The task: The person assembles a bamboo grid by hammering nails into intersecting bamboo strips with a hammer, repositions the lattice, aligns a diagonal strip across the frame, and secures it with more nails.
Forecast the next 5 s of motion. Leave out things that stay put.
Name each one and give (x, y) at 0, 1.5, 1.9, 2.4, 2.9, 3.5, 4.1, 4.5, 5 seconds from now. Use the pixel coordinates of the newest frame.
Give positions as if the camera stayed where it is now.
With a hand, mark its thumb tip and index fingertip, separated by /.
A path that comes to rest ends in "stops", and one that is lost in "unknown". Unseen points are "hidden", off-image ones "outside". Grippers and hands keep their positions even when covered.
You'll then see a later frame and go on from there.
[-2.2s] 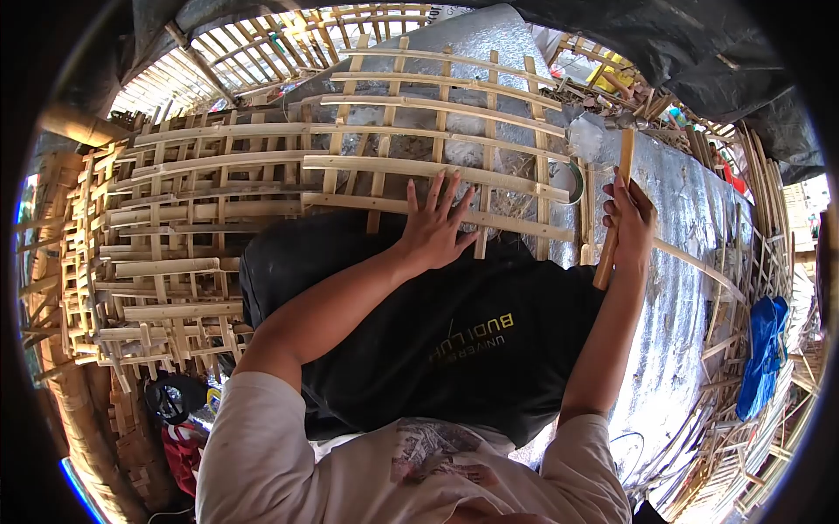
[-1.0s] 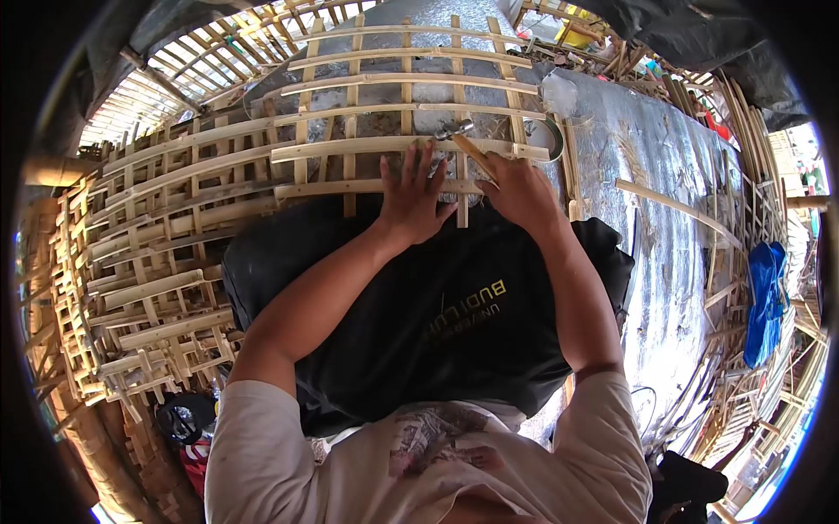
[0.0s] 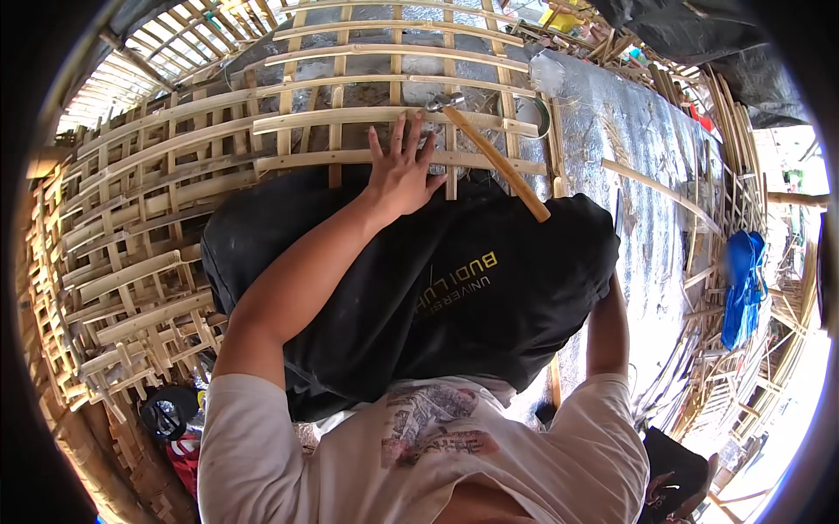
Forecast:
wooden-handled hammer: (493, 156) (493, 156) (493, 156) (493, 156) (493, 156) (485, 147) (476, 139) (481, 151) (501, 148)
long bamboo strip: hidden (639, 175) (640, 151) (610, 99) (437, 57) (398, 66) (397, 77) stops
right hand: (575, 231)/(572, 223) (646, 219)/(651, 212) (649, 204)/(658, 192) (617, 156)/(612, 150) (436, 74)/(441, 61) (393, 79)/(407, 73) (428, 126)/(432, 99) (429, 134)/(433, 109) (465, 137)/(480, 119)

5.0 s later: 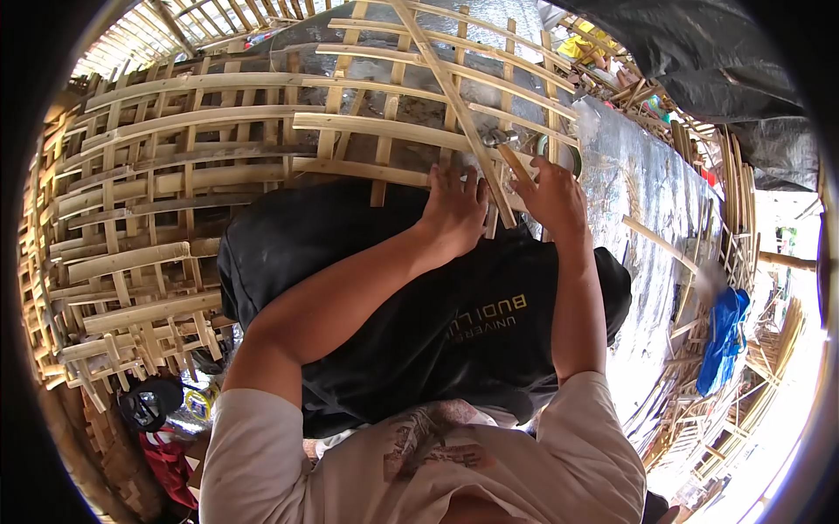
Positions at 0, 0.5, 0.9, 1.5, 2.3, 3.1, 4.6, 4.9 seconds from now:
wooden-handled hammer: (540, 194) (542, 186) (584, 177) (578, 180) (513, 168) (512, 174) (511, 187) (511, 186)
long bamboo strip: (458, 103) (458, 103) (458, 113) (457, 106) (457, 97) (455, 93) (446, 85) (446, 86)
left hand: (479, 225)/(480, 180) (479, 185)/(468, 139) (466, 114)/(444, 54) (468, 109)/(440, 54) (461, 97)/(435, 49) (444, 71)/(423, 33) (406, 21)/(377, 7) (410, 25)/(386, 9)
right hand: (519, 182)/(535, 167) (534, 180)/(541, 177) (586, 170)/(591, 170) (581, 169)/(587, 175) (497, 183)/(524, 164) (504, 179)/(522, 165) (498, 179)/(513, 166) (496, 179)/(512, 168)

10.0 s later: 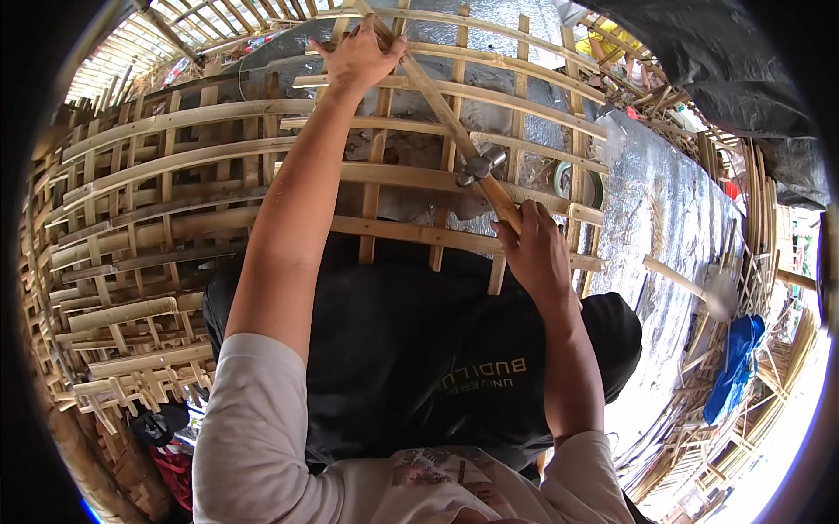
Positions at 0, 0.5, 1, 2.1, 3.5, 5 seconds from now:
wooden-handled hammer: (522, 227) (522, 227) (524, 226) (559, 225) (559, 234) (564, 236)
long bamboo strip: (446, 113) (447, 116) (446, 117) (462, 145) (451, 126) (448, 122)
left hand: (403, 40)/(368, 16) (405, 41)/(374, 17) (402, 37)/(370, 15) (400, 36)/(373, 13) (422, 65)/(390, 27) (407, 51)/(374, 72)
right hand: (498, 224)/(522, 215) (499, 224)/(523, 218) (498, 224)/(525, 216) (508, 235)/(557, 217) (509, 237)/(560, 211) (509, 237)/(555, 222)

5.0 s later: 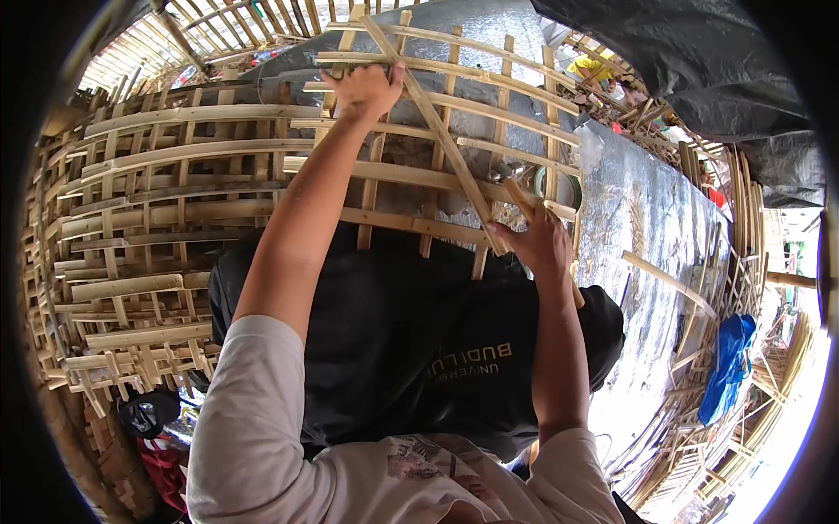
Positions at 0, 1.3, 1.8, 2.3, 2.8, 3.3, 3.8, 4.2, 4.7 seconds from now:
wooden-handled hammer: (541, 227) (540, 229) (539, 221) (541, 217) (537, 215) (534, 212) stops
long bamboo strip: (438, 128) (438, 137) (433, 133) (438, 122) (426, 124) (423, 118) stops
bamboo lattice panel: (435, 132) (442, 137) (436, 127) (437, 115) (421, 115) stops
left hand: (404, 67)/(376, 86) (400, 61)/(376, 60) (377, 49)/(358, 49) (384, 33)/(371, 31) (360, 47)/(347, 47) (367, 49)/(356, 51) (366, 55)/(350, 55) (365, 55)/(350, 55) (368, 47)/(346, 45)
right hand: (491, 227)/(533, 216) (490, 228)/(533, 215) (490, 214)/(530, 199) (491, 212)/(535, 201) (486, 209)/(529, 200) stops

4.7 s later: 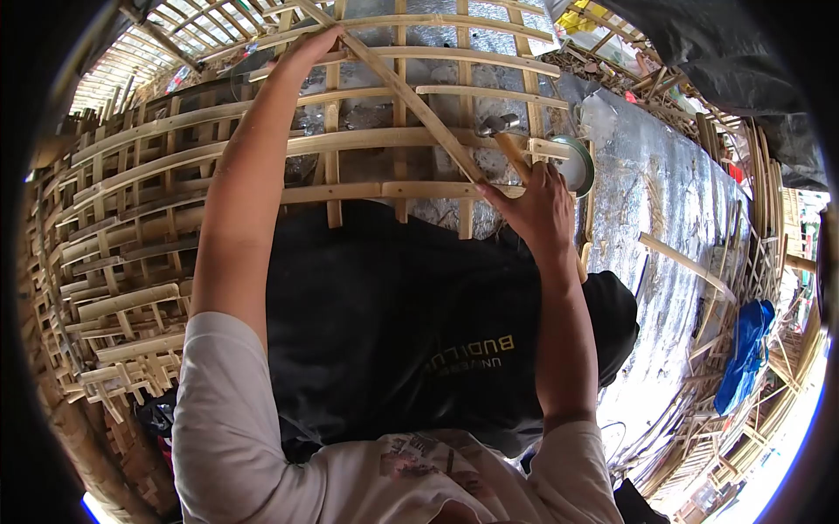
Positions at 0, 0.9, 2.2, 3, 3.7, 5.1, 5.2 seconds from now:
long bamboo strip: (406, 94) (407, 94) (394, 91) (375, 76) (384, 80) stops
bamboo lattice panel: (402, 92) (390, 82) (388, 81) (381, 85) stops
left hand: (345, 28)/(324, 29) (322, 33)/(305, 36) (392, 46)/(351, 22) (457, 130)/(426, 80) (456, 127)/(406, 74) (459, 130)/(412, 78) (459, 131)/(412, 78)
right hand: (481, 189)/(533, 180) (492, 161)/(533, 170) (485, 164)/(520, 183) stops

